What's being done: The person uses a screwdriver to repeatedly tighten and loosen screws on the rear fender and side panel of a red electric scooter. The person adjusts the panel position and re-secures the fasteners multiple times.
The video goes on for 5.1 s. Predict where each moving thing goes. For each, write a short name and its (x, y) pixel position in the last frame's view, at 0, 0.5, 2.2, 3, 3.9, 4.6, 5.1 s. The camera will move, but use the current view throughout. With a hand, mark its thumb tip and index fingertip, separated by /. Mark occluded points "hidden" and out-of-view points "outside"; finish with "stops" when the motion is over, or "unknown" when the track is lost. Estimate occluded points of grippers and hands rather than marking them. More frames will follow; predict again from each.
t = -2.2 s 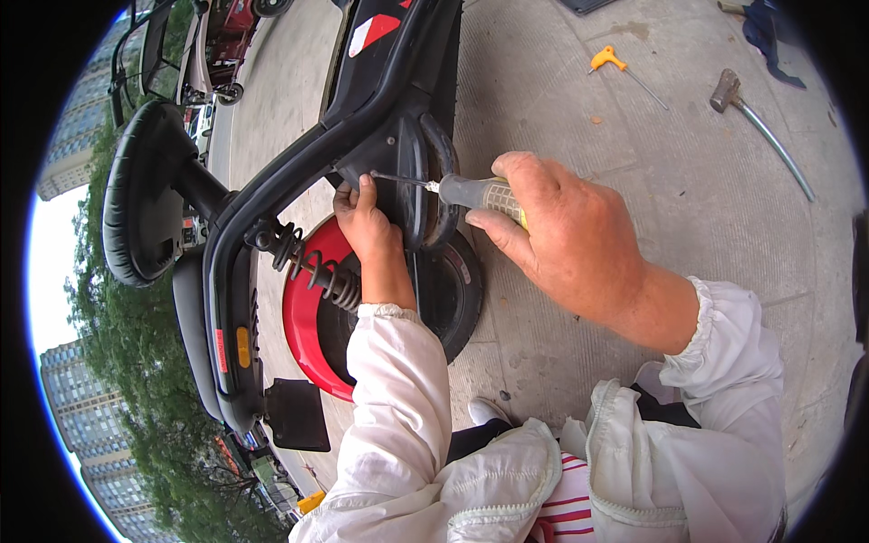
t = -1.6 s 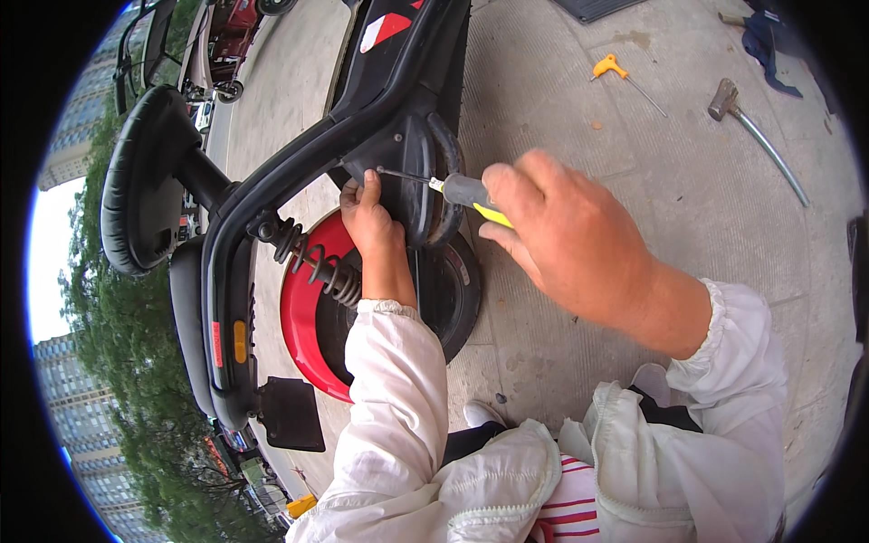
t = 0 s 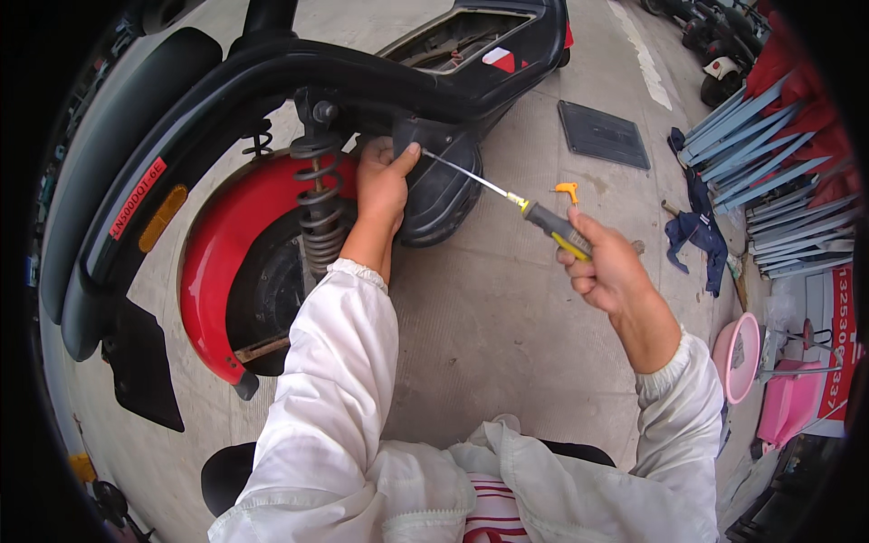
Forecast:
gray and yellow screwdriver: (527, 208) (527, 208) (518, 211) (519, 225) (514, 209) (519, 215) (511, 206)
small metal screw: (424, 152) (425, 148) (419, 154) (427, 154) (433, 155) (461, 163) (453, 160)
right hand: (557, 239)/(552, 234) (563, 227)/(554, 234) (562, 216)/(554, 235) (554, 247)/(545, 251) (552, 235)/(555, 245) (557, 240)/(571, 232) (543, 239)/(560, 225)

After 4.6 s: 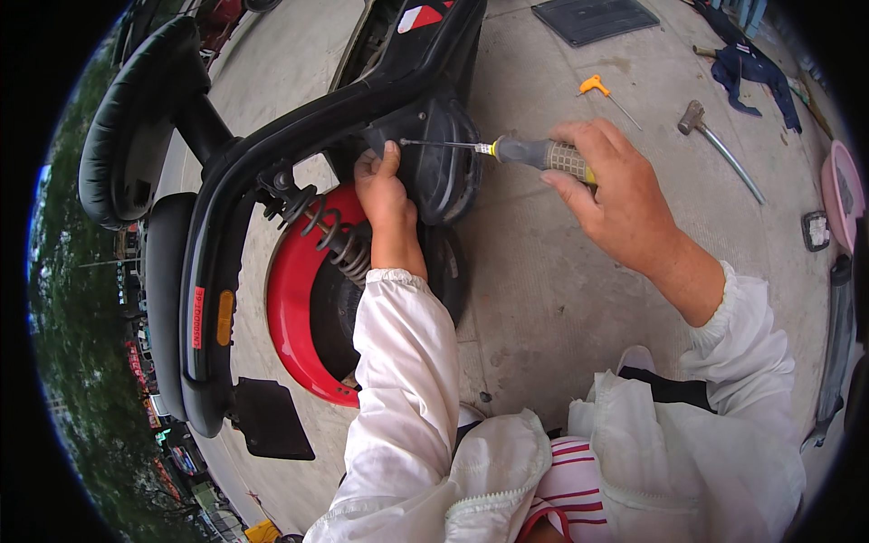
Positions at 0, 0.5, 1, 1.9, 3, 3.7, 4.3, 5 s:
gray and yellow screwdriver: (496, 149) (491, 144) (502, 142) (502, 140) (248, 304) (531, 131) (495, 155) (493, 150)
left hand: (388, 142)/(385, 143) (389, 140)/(384, 140) (386, 145)/(379, 145) (388, 144)/(380, 144) (417, 125)/(393, 127) (413, 125)/(389, 127) (389, 143)/(379, 143) (380, 145)/(378, 144)
right hand: (547, 153)/(569, 133) (541, 158)/(560, 130) (550, 150)/(569, 156) (540, 144)/(551, 165) (577, 121)/(574, 101) (591, 121)/(585, 121) (549, 177)/(560, 145) (545, 184)/(550, 149)

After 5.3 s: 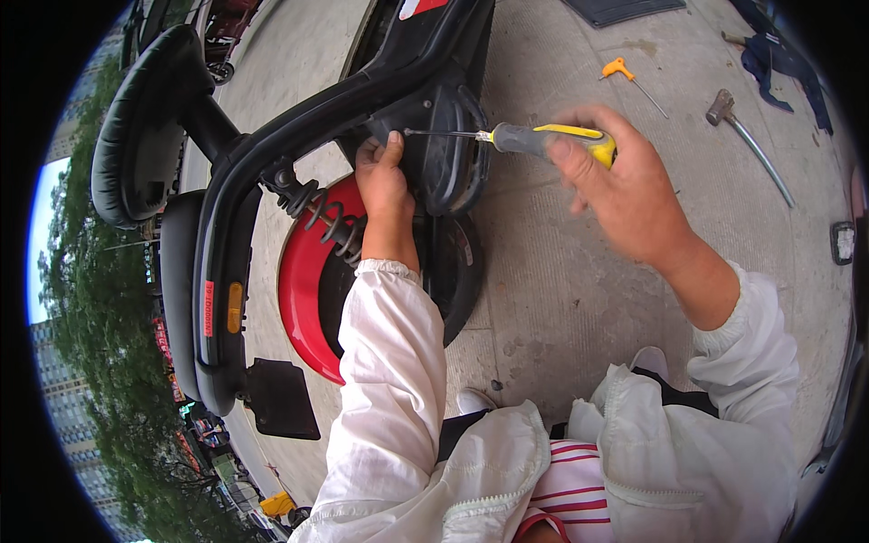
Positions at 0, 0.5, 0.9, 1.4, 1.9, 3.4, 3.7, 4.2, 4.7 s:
gray and yellow screwdriver: (496, 137) (463, 153) (472, 145) (467, 153) (479, 150) (652, 217) (654, 218) (645, 206) (645, 206)
small metal screw: (407, 132) (396, 134) (407, 131) (408, 131) (408, 131) (595, 163) stops
left hand: (391, 131)/(391, 130) (404, 129)/(396, 127) (417, 122)/(408, 121) (425, 118)/(412, 118) (423, 120)/(412, 119) (383, 135)/(387, 129) (377, 140)/(380, 131) stops
right hand: (547, 168)/(556, 144) (548, 172)/(555, 163) (567, 165)/(561, 126) (559, 166)/(557, 129) (565, 158)/(568, 121) (662, 243)/(670, 226) (662, 246)/(669, 229) (632, 221)/(641, 195) (460, 163)/(444, 170)

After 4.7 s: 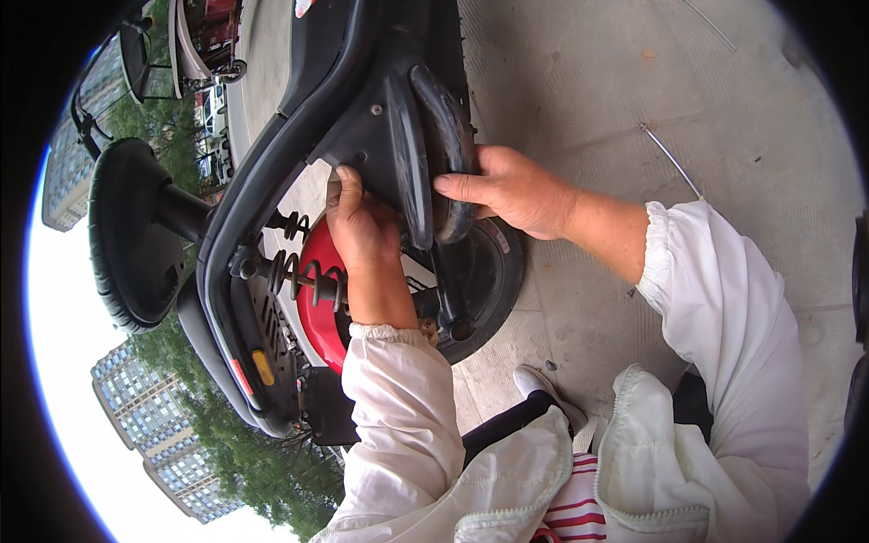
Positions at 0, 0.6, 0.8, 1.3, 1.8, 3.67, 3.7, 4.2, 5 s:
left hand: (339, 167)/(355, 148) (339, 165)/(352, 147) (341, 166)/(359, 148) (341, 175)/(355, 162) (349, 181)/(356, 163) (361, 166)/(372, 152) (365, 168)/(376, 155) (368, 162)/(377, 160) (371, 154)/(374, 147)
right hand: (432, 186)/(424, 187) (430, 185)/(422, 191) (432, 186)/(424, 192) (428, 181)/(452, 208) (407, 188)/(412, 193) (418, 195)/(414, 189) (420, 196)/(414, 190) (409, 203)/(406, 184) (717, 222)/(739, 190)

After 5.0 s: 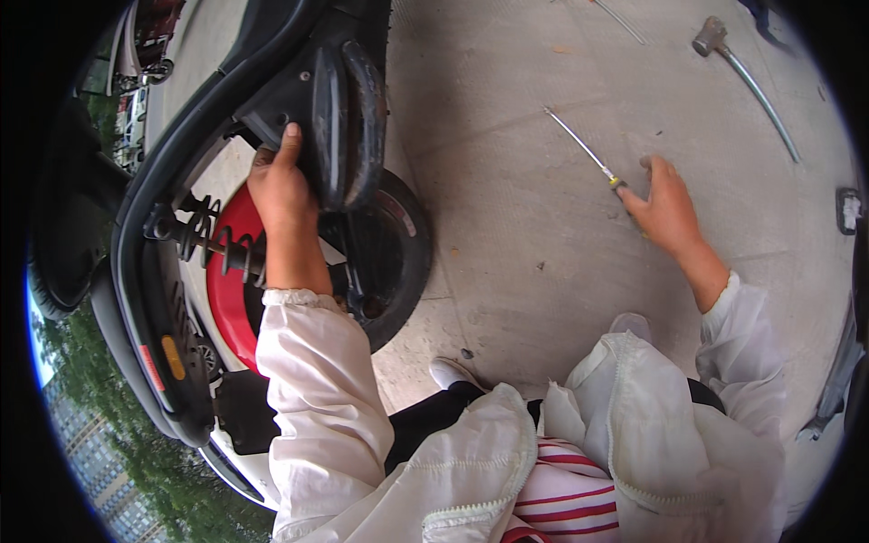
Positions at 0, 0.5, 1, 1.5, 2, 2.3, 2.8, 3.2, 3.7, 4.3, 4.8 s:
gray and yellow screwdriver: (615, 182) (619, 181) (636, 189) (614, 202) (629, 210) stops
small metal screw: (540, 265) (540, 265) (540, 265) (540, 265) (532, 243) (506, 164) (295, 124) (291, 115) hidden hidden hidden
left hand: (293, 125)/(296, 120) (294, 120)/(298, 119) (296, 117)/(300, 122) (317, 128)/(333, 122) (295, 115)/(302, 118) (300, 120)/(303, 122) stops
right hand: (625, 190)/(646, 162) (633, 220)/(633, 176) (645, 216)/(651, 191) (615, 228)/(608, 209) (532, 252)/(527, 245) (516, 172)/(509, 159) (313, 126)/(316, 116) (303, 110)/(303, 107) (296, 113)/(305, 111) (292, 120)/(312, 113) (299, 110)/(310, 107)

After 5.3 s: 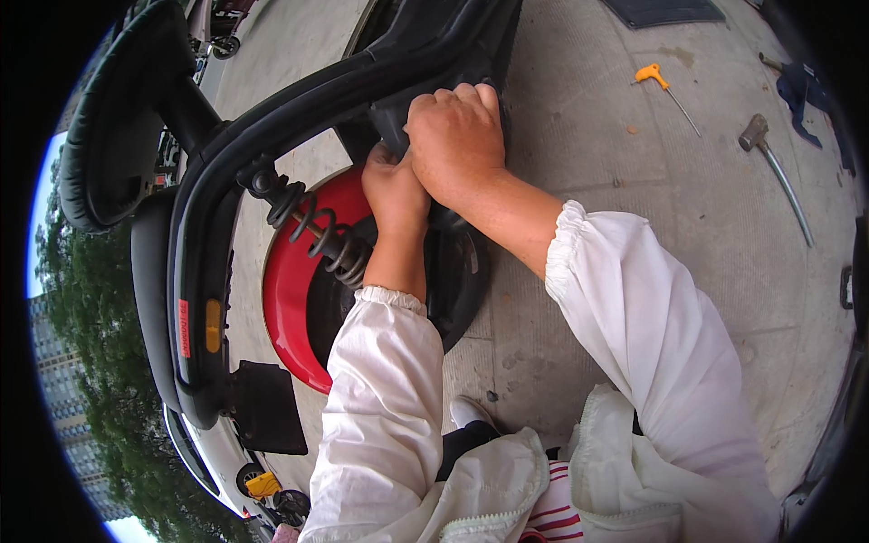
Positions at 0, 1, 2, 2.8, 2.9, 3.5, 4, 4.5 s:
gray and yellow screwdriver: (666, 280) (666, 280) (643, 259) (605, 279) (606, 280) (668, 240) (640, 265) (624, 285)
small metal screw: hidden hidden hidden hidden hidden (529, 221) (512, 223) (512, 232)
left hand: (420, 138)/(413, 140) (410, 137)/(406, 134) (398, 147)/(386, 144) (434, 224)/(432, 209) (434, 235)/(438, 225) (530, 269)/(514, 250) (525, 224)/(517, 222) (498, 232)/(507, 231)
right hand: (416, 125)/(427, 124) (618, 190)/(635, 174) (640, 274)/(649, 257) (608, 304)/(603, 269) (608, 303)/(604, 268) (665, 264)/(668, 239) (647, 295)/(645, 263) (637, 311)/(632, 278)

